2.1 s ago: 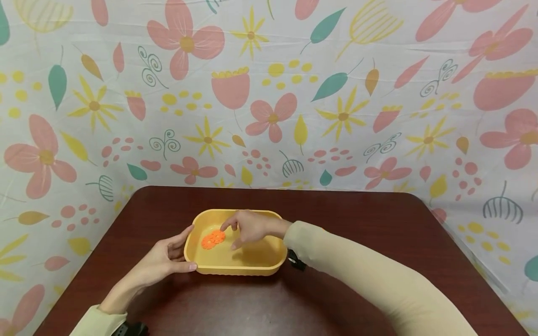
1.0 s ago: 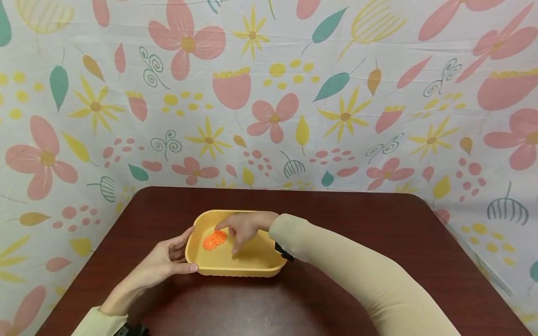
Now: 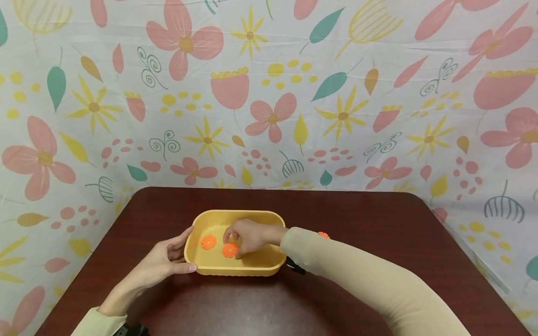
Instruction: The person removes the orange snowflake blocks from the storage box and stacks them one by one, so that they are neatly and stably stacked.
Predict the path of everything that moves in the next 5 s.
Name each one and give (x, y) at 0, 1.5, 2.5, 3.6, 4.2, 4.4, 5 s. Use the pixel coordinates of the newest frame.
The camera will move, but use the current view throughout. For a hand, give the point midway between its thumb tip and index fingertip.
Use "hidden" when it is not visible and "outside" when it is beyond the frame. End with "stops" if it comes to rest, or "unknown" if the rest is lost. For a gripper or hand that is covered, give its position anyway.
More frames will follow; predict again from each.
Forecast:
orange snowflake block: (230, 250) (232, 249) (257, 233) (322, 233) (326, 238) stops
right hand: (240, 251) (240, 251) (266, 235) (330, 234) (335, 240) stops

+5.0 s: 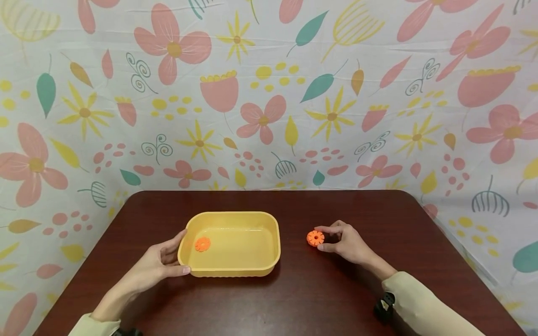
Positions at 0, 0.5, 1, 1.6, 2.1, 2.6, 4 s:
right hand: (326, 238) (324, 238) (326, 239) (325, 239) (325, 234) (293, 233) (228, 249)

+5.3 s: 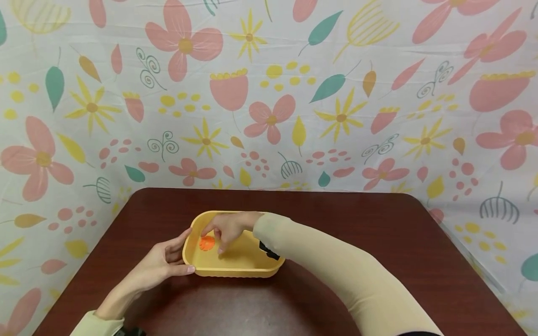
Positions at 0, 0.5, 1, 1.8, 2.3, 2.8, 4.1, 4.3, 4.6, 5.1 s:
orange snowflake block: (207, 244) (209, 244) (225, 251) (231, 250) (232, 250) (232, 251) (236, 246) (237, 245) (239, 243) (250, 240)
right hand: (217, 246) (219, 248) (235, 252) (242, 251) (243, 250) (242, 250) (246, 247) (246, 246) (248, 244) (258, 240)

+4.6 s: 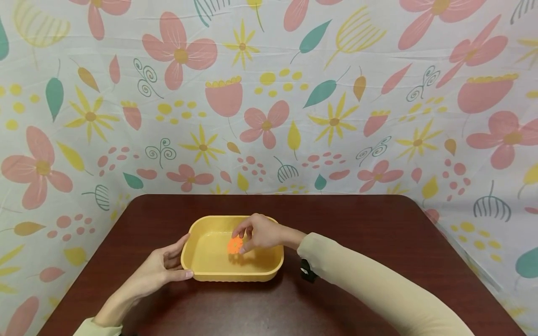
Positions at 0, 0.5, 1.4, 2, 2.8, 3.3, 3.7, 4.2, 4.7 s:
orange snowflake block: (235, 245) (246, 243) (271, 232) (297, 229) (320, 238) (319, 241) (318, 242) (318, 241) hidden
right hand: (245, 247) (255, 243) (280, 234) (307, 231) (330, 239) stops

